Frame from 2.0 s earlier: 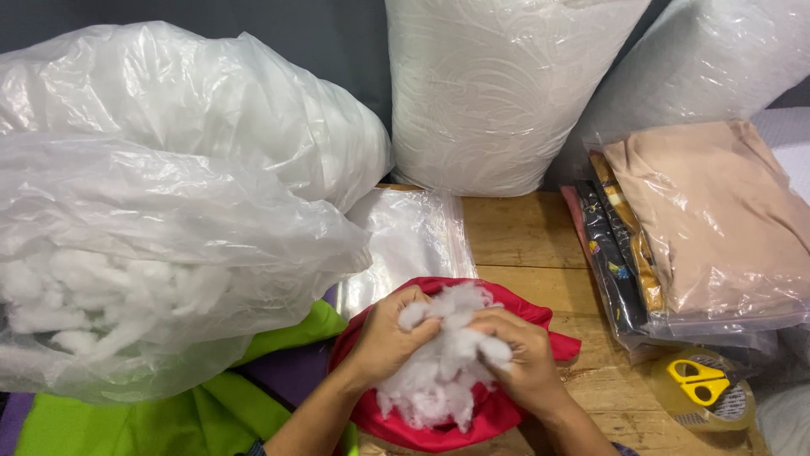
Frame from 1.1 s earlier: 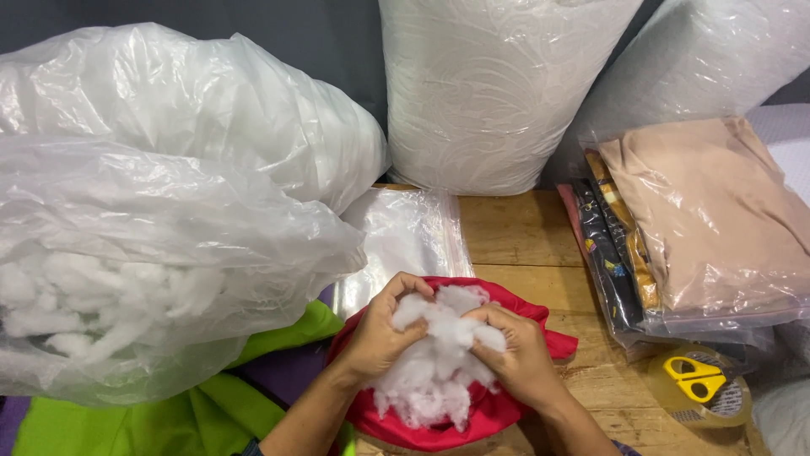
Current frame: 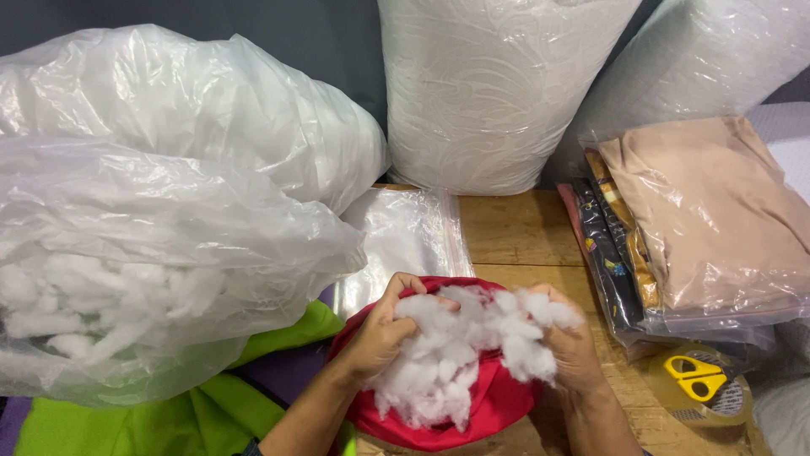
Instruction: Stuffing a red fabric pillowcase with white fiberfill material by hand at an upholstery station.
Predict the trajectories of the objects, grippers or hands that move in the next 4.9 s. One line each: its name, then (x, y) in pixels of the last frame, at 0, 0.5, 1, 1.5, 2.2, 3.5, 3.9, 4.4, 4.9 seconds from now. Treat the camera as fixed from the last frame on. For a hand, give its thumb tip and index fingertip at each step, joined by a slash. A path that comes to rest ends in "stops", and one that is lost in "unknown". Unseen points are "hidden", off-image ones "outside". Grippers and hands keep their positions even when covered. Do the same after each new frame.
white fiberfill clump: (453, 348) (437, 354) (446, 353) (453, 349) (438, 355) (449, 353) (460, 347) (446, 355) (445, 354)
left hand: (418, 335)/(420, 296) (437, 331)/(425, 297) (434, 318)/(425, 293) (425, 304)/(423, 281) (421, 336)/(443, 292) (436, 323)/(436, 283) (431, 321)/(428, 275) (419, 341)/(431, 261) (454, 360)/(446, 277)
right hand: (536, 322)/(523, 309) (461, 342)/(464, 313) (485, 328)/(486, 322) (517, 333)/(512, 310) (449, 357)/(442, 317) (502, 333)/(494, 331) (555, 333)/(549, 332) (466, 347)/(489, 350) (452, 345)/(460, 330)

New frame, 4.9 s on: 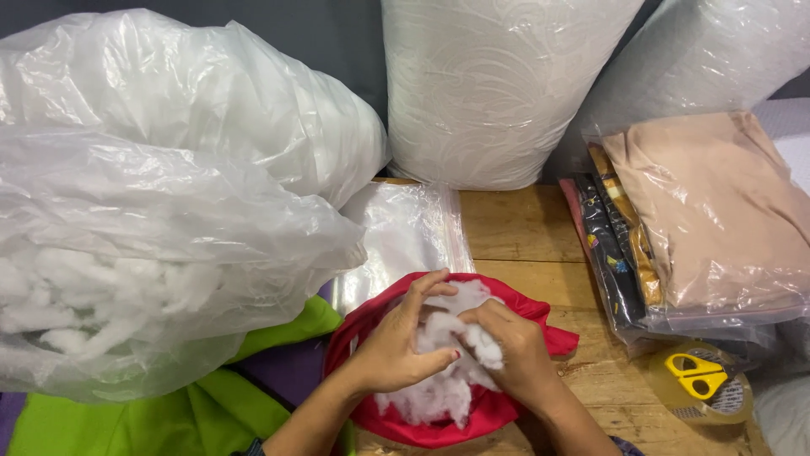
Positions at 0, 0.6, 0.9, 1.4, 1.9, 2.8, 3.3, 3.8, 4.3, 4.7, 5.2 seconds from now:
white fiberfill clump: (445, 351) (453, 350) (462, 346) (449, 350) (459, 346) (440, 346) (436, 344) (454, 353) (444, 353) (439, 342) (432, 349)
left hand: (455, 357)/(447, 273) (441, 322)/(442, 323) (432, 306)/(436, 298) (459, 359)/(463, 308) (441, 329)/(437, 337) (407, 385)/(416, 361) (401, 318)/(398, 312) (469, 379)/(463, 309) (453, 338)/(448, 321) (420, 316)/(430, 302) (429, 332)/(436, 305)
right hand: (453, 341)/(461, 326) (499, 319)/(498, 319) (586, 313)/(516, 328) (461, 339)/(460, 335) (535, 317)/(522, 302) (466, 336)/(469, 313) (460, 350)/(460, 333) (472, 331)/(458, 315) (477, 315)/(450, 297) (517, 287)/(500, 276) (452, 333)/(452, 320)

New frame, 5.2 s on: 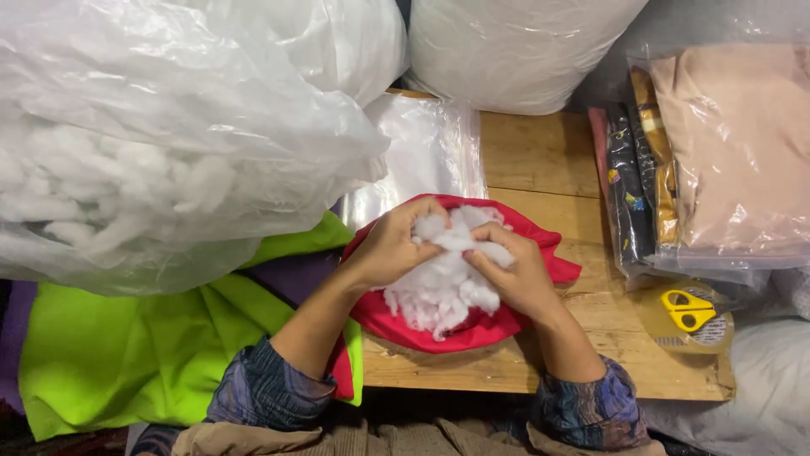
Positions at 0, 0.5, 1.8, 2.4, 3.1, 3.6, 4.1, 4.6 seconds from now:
white fiberfill clump: (443, 267) (456, 264) (449, 271) (460, 271) (450, 251) (474, 246) (463, 250) (462, 244)
red fabric pillowcase: (453, 276) (453, 276) (453, 276) (453, 276) (453, 256) stops
left hand: (442, 250)/(452, 225) (426, 244)/(438, 224) (453, 276)/(469, 225) (476, 297)/(468, 236) (445, 229)/(453, 202) (475, 266)/(479, 209) (464, 243)/(468, 240) (431, 223)/(437, 218)
right hand: (464, 254)/(464, 241) (509, 239)/(508, 231) (457, 259)/(465, 243) (477, 249)/(470, 231) (458, 232)/(478, 207) (521, 201)/(500, 200) (479, 239)/(480, 230) (575, 210)/(581, 196)

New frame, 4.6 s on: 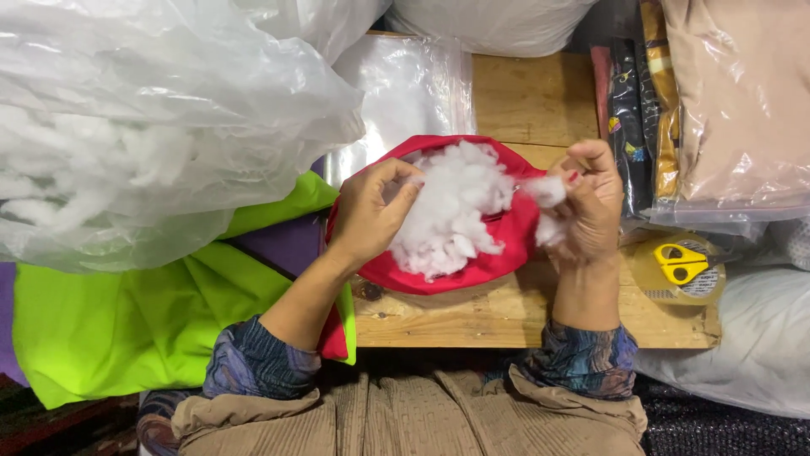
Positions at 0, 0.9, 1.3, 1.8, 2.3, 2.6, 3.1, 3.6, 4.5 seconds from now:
left hand: (415, 185)/(421, 180) (473, 252)/(469, 203) (443, 211)/(447, 204) (449, 218)/(449, 203) (404, 206)/(411, 203) (421, 235)/(429, 231) (468, 241)/(471, 208) (430, 238)/(428, 221) (457, 236)/(465, 199)
right hand: (568, 168)/(575, 150) (484, 228)/(481, 216) (496, 211)/(499, 203) (462, 217)/(464, 208) (514, 172)/(521, 162) (472, 230)/(467, 210) (467, 230)/(463, 225) (469, 204)/(475, 159) (471, 223)/(466, 223)

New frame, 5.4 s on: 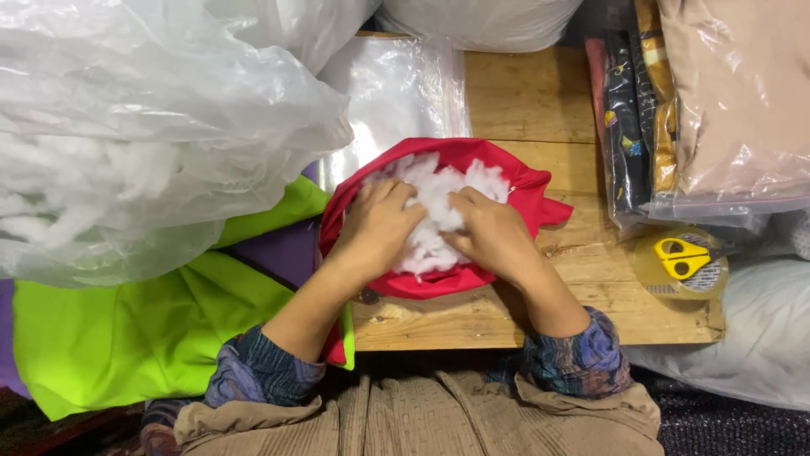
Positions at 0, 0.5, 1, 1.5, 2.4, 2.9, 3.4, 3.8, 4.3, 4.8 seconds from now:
white fiberfill clump: (434, 213) (437, 210) (441, 224) (445, 224) (449, 225) (439, 232) (435, 231) (437, 231) (435, 224) (437, 221)
left hand: (412, 237)/(418, 217) (447, 241)/(469, 190) (420, 235)/(432, 218) (420, 245)/(423, 229) (442, 215)/(421, 188) (444, 227)/(453, 207) (429, 209)/(433, 201) (432, 209)/(439, 206) (345, 169)/(338, 159) (421, 248)/(422, 223)
right hand: (447, 239)/(450, 214) (453, 238)/(454, 204) (464, 213)/(466, 167) (481, 194)/(478, 183) (477, 196)/(484, 188) (461, 213)/(450, 201) (447, 219)/(445, 191) (458, 210)/(460, 206) (538, 160)/(542, 175) (453, 231)/(452, 209)

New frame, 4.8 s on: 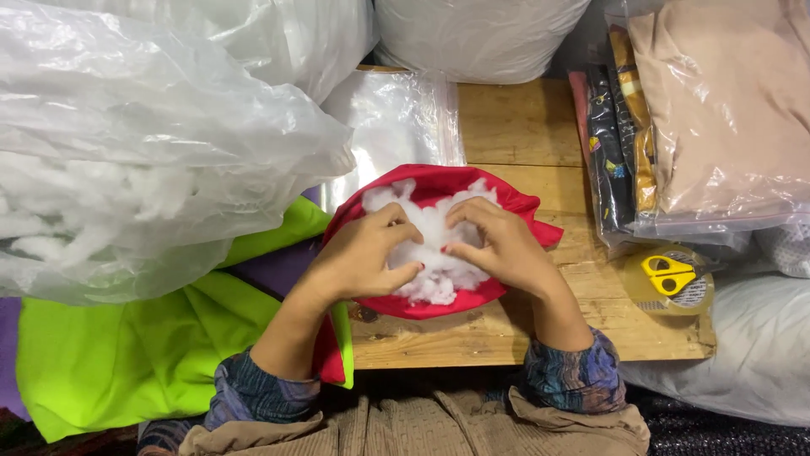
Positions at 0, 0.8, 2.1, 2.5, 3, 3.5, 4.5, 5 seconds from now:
white fiberfill clump: (433, 241) (430, 223) (441, 235) (442, 235) (437, 237) (437, 238) (450, 234) (442, 238)
left hand: (417, 267)/(418, 243) (484, 281)/(466, 248) (434, 258)/(422, 245) (449, 251)/(433, 227) (439, 235)/(443, 231) (410, 211)/(408, 214) (423, 266)/(427, 243) (440, 242)/(437, 235)
right hand: (448, 250)/(447, 229) (546, 221)/(482, 193) (476, 232)/(474, 205) (490, 216)/(481, 202) (476, 222)/(456, 213) (545, 196)/(543, 201) (491, 230)/(509, 216) (457, 236)/(467, 219)

